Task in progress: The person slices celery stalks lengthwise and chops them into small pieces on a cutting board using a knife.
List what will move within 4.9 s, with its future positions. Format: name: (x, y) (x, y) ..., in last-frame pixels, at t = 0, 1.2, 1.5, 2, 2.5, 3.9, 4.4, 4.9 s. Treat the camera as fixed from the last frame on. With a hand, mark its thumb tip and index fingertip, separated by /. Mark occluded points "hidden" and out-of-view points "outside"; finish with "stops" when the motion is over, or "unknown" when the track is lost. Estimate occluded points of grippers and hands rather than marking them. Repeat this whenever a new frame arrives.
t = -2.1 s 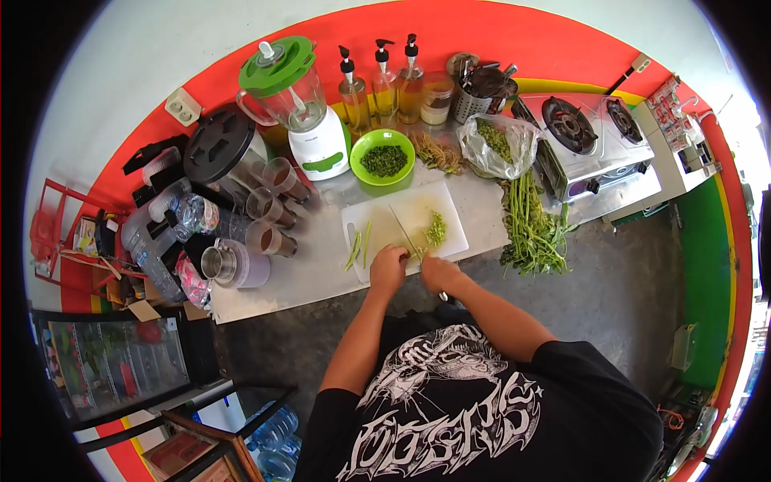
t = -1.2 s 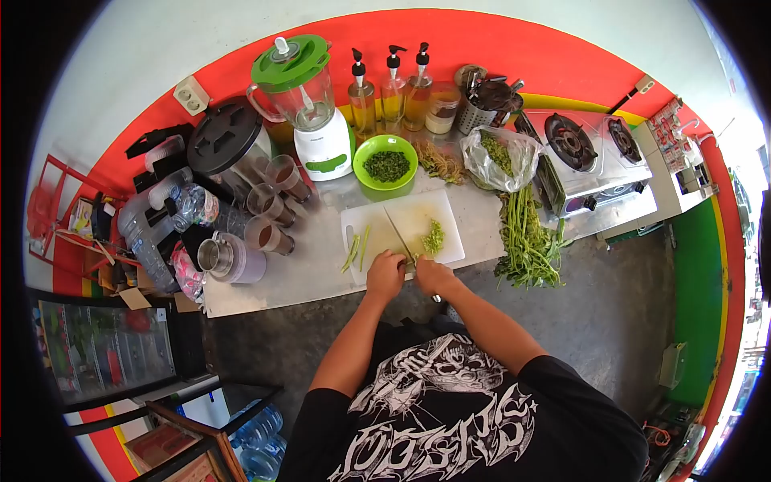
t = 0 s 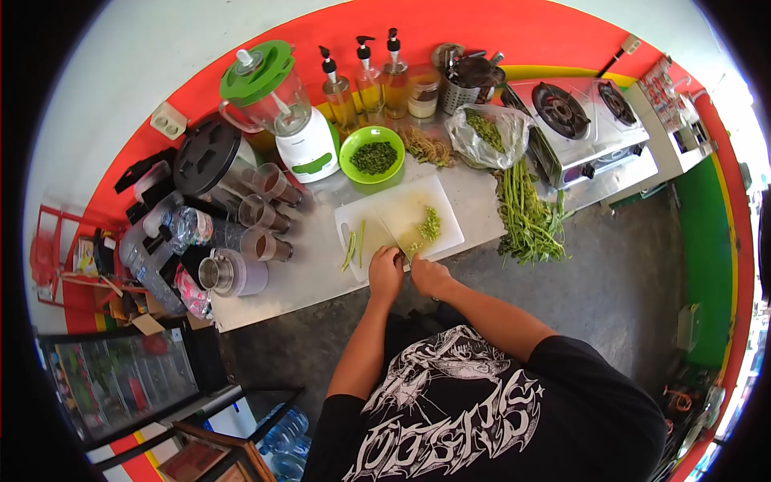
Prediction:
kitchen knife: (396, 245) (419, 224) (408, 232) (406, 232) (400, 229) (395, 238) (395, 240) (391, 243)
right hand: (418, 278)/(422, 266) (435, 265)/(443, 254) (429, 270)/(437, 258) (428, 266)/(432, 256) (425, 264)/(428, 254) (423, 275)/(426, 263) stops

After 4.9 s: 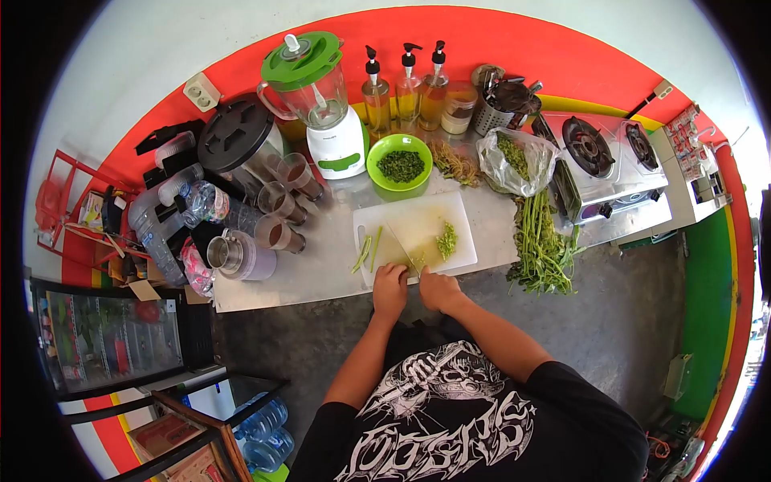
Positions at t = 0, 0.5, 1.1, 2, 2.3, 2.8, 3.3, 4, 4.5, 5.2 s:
kitchen knife: (406, 253) (404, 257) (400, 253) (425, 242) (421, 240) (418, 244) (417, 240) (415, 246) stops
short celery stalk bundle: (410, 269) (405, 272) (406, 271) (418, 260) stops
right hand: (427, 291)/(431, 279) (426, 299)/(429, 282) (420, 289)/(424, 277) (440, 282)/(446, 274) (437, 276)/(443, 267) (436, 280)/(441, 271) (435, 276)/(439, 269) (433, 281)/(438, 276) (432, 284)/(435, 271) (430, 285)/(433, 278)

